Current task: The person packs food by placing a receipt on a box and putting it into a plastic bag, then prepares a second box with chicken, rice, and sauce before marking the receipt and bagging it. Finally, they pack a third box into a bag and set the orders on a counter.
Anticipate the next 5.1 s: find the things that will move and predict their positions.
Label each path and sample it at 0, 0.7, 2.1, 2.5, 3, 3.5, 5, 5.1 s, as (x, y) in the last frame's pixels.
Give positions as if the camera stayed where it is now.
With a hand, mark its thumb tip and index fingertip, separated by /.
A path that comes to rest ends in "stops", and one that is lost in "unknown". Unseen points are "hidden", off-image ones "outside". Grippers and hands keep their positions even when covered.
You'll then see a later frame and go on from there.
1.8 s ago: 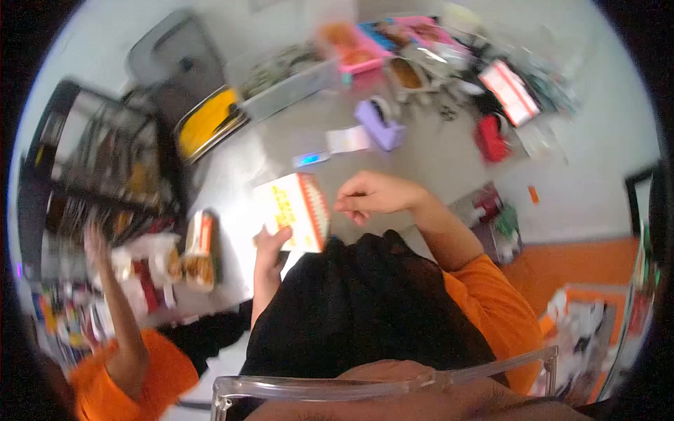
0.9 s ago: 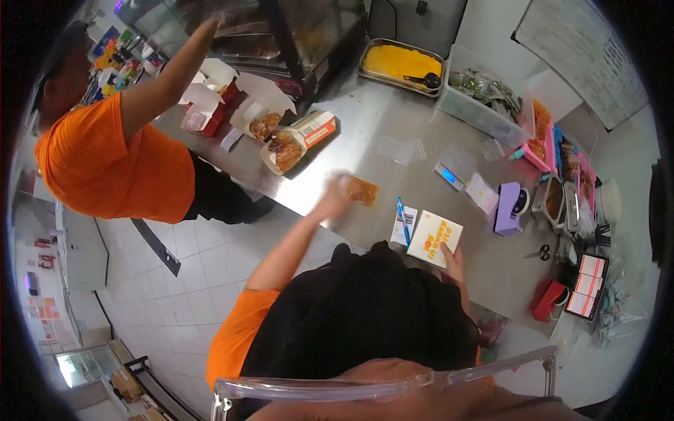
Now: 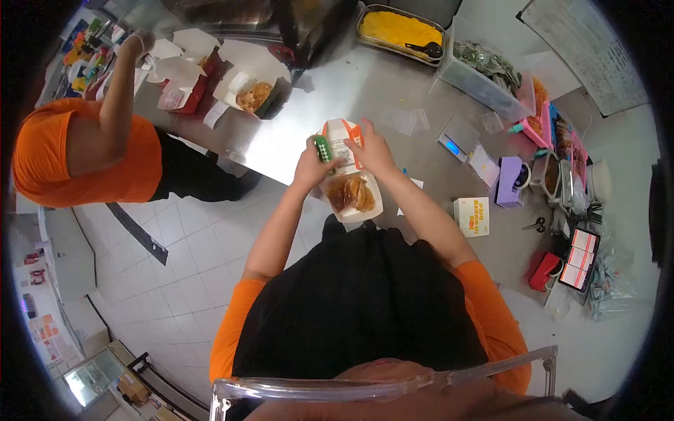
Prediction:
white takeaway box with orange lettering: (347, 171) (352, 188) (359, 194) (360, 190) (436, 195) (469, 209) (494, 234) (489, 232)
printed paper receipt: (414, 188) (414, 188) (418, 196) (423, 191) (474, 210) (496, 217) (513, 242) (508, 237)
blue pen: (405, 173) (405, 173) (414, 205) (424, 196) (471, 190) stops
left hand: (340, 157)/(320, 142) (344, 222)/(349, 211) (356, 208)/(341, 178) (363, 197)/(354, 188) (447, 204)/(438, 195) (481, 223)/(466, 209) (500, 247)/(493, 229) (496, 242)/(487, 227)
right hand: (351, 140)/(366, 120) (377, 207)/(363, 197) (423, 206)/(425, 192) (420, 208)/(425, 195) (466, 233)/(470, 221) (523, 195)/(518, 193) (522, 198)/(517, 194) (511, 201)/(510, 198)

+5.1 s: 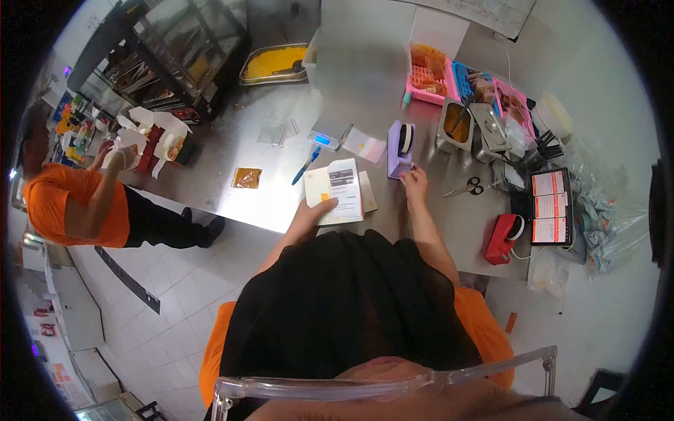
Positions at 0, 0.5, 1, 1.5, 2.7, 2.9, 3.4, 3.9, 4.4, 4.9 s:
white takeaway box with orange lettering: (368, 194) (364, 194) (361, 194) (339, 206) (338, 221) (340, 210) (348, 202) (346, 203) (338, 208) (333, 197)
white takeaway box with orange lettering: (332, 195) (339, 193) (410, 208) (421, 210) stops
printed paper receipt: (345, 189) (359, 189) (421, 208) (434, 209) stops
left hand: (334, 200)/(333, 191) (346, 207)/(329, 193) (366, 218)/(347, 178) (344, 235)/(329, 190) (331, 239)/(338, 204) (320, 227)/(341, 194) (353, 220)/(350, 190) (351, 223)/(349, 195) (323, 184)/(326, 175) (316, 190)/(305, 174)
right hand: (407, 167)/(406, 166) (355, 196)/(353, 160) (425, 205)/(421, 205) (358, 212)/(357, 197) (419, 259)/(423, 261) (446, 289)/(448, 287) (418, 260)/(419, 260) (385, 243)/(386, 231) (372, 235)/(379, 230) (428, 287)/(435, 280)

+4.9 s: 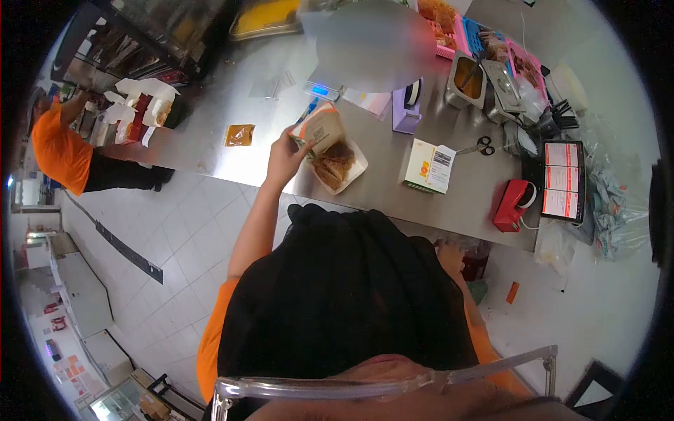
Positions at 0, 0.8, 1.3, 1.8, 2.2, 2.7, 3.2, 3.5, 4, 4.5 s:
white takeaway box with orange lettering: (332, 151) (337, 158) (334, 166) (338, 158) (348, 157) (340, 150) (360, 159) (361, 163) (361, 174) (455, 181)
white takeaway box with orange lettering: (429, 166) (429, 166) (429, 166) (429, 166) (429, 166) (429, 166) (429, 166) (430, 162) (369, 146) (468, 161)
printed paper receipt: (442, 167) (442, 167) (442, 167) (442, 167) (442, 167) (442, 167) (442, 167) (446, 159) (384, 143) (469, 161)
left hand: (312, 143)/(300, 127) (304, 178)/(304, 165) (313, 178)/(315, 184) (324, 179)/(323, 179) (346, 183)/(318, 145) (332, 157)/(327, 158) (338, 159)/(350, 165) (351, 162)/(354, 154) (365, 164)/(364, 158) (463, 165)/(453, 159)
right hand: (434, 251)/(441, 244) (367, 161)/(357, 143) (360, 190)/(354, 177) (351, 181)/(342, 162) (410, 101)/(410, 103) (408, 133)/(402, 125) (367, 155)/(381, 130) (411, 170)/(448, 156) (376, 172)/(386, 155) (555, 259)/(558, 256)

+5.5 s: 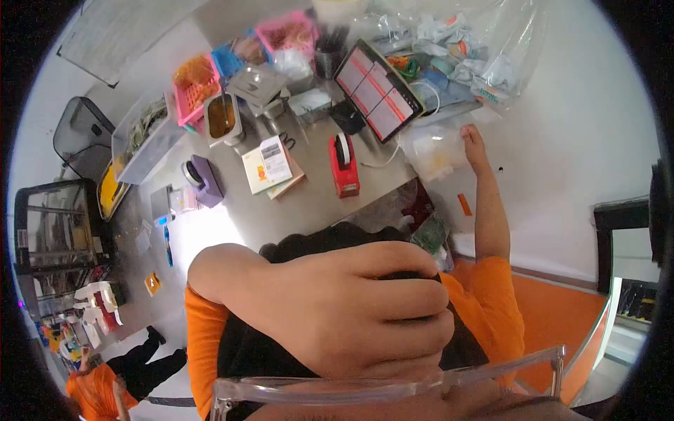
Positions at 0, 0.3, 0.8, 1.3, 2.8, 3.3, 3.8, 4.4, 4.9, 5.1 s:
clear plastic bag: (448, 142) (495, 142) (207, 301) (156, 348) (176, 320) (149, 323) (190, 319) (207, 287) (248, 244) (253, 239)
left hand: (417, 359)/(412, 338) (358, 317)/(355, 304) (233, 271)/(245, 267) (149, 298)/(146, 282) (160, 289)/(163, 289) (159, 294)/(153, 290) (197, 316)/(203, 307) (196, 274)/(200, 270) (238, 248)/(240, 243) (241, 244)/(240, 241)
right hand: (462, 132)/(460, 131) (539, 157)/(530, 141) (270, 252)/(260, 226) (258, 304)/(248, 294) (255, 265)/(261, 264) (235, 276)/(217, 263) (251, 247)/(251, 237) (278, 255)/(273, 249) (303, 203)/(306, 195) (282, 233)/(277, 228)

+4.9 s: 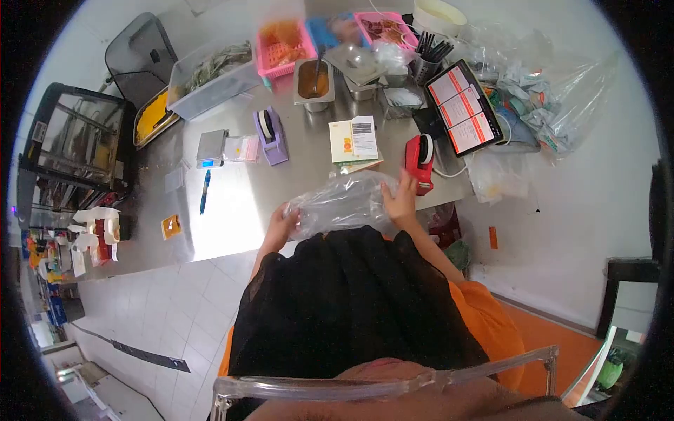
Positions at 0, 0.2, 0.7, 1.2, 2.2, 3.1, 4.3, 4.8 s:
white takeaway box with orange lettering: (361, 165) (361, 165) (359, 164) (338, 230) (338, 225) (339, 229) (342, 220) (347, 236)
white takeaway box with orange lettering: (353, 141) (353, 141) (353, 140) (330, 207) (327, 195) (329, 205) (331, 195) (340, 216)
printed paper receipt: (363, 137) (363, 137) (364, 135) (340, 199) (337, 188) (338, 198) (342, 189) (349, 210)
clear plastic bag: (339, 204) (337, 203) (340, 198) (340, 198) (320, 191) (318, 200) (319, 197) (340, 238)
left hand: (298, 212)/(299, 208) (298, 209)/(295, 207) (341, 142)/(340, 145) (322, 213)/(309, 205) (319, 227)/(294, 200) (317, 217)/(301, 203) (292, 209)/(287, 203) (292, 199)/(299, 174)
right hand: (385, 185)/(388, 180) (350, 209)/(347, 203) (365, 138)/(370, 135) (347, 207)/(350, 191) (353, 215)/(362, 179) (347, 211)/(353, 196) (357, 201)/(361, 184) (355, 149)/(352, 109)

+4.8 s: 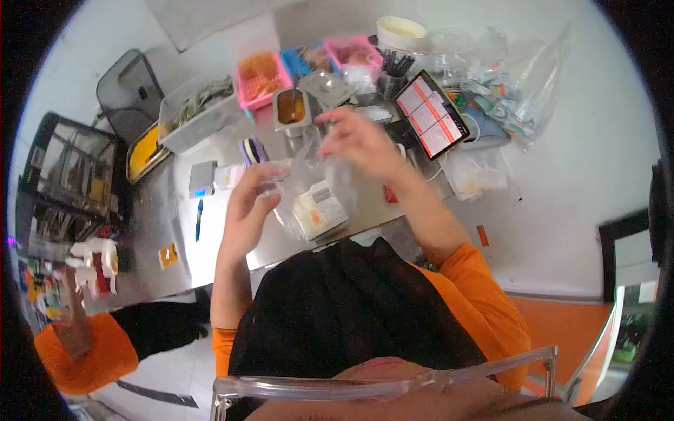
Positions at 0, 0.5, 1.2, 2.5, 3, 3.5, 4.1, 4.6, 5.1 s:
white takeaway box with orange lettering: (319, 210) (331, 200) (304, 214) (318, 211) (317, 217) (317, 223) (318, 189) (311, 191) (313, 194)
printed paper receipt: (325, 202) (315, 206) (308, 209) (322, 205) hidden hidden (323, 186) stops
clear plastic bag: (309, 195) (306, 196) (283, 217) (286, 205) (309, 221) (303, 195) (287, 194) (288, 203) (292, 201)
left hand: (278, 202)/(282, 180) (324, 234)/(311, 202) (290, 213)/(288, 209) (309, 196)/(305, 197) (315, 203)/(316, 192) (319, 198)/(317, 190) (300, 195)/(300, 194) stops
right hand: (327, 154)/(320, 122) (272, 203)/(262, 183) (413, 142)/(414, 134) (342, 161)/(343, 160) (317, 202)/(319, 197) (318, 203)/(315, 195) (308, 219)/(307, 210) (311, 209)/(309, 207) (310, 203)/(310, 202)

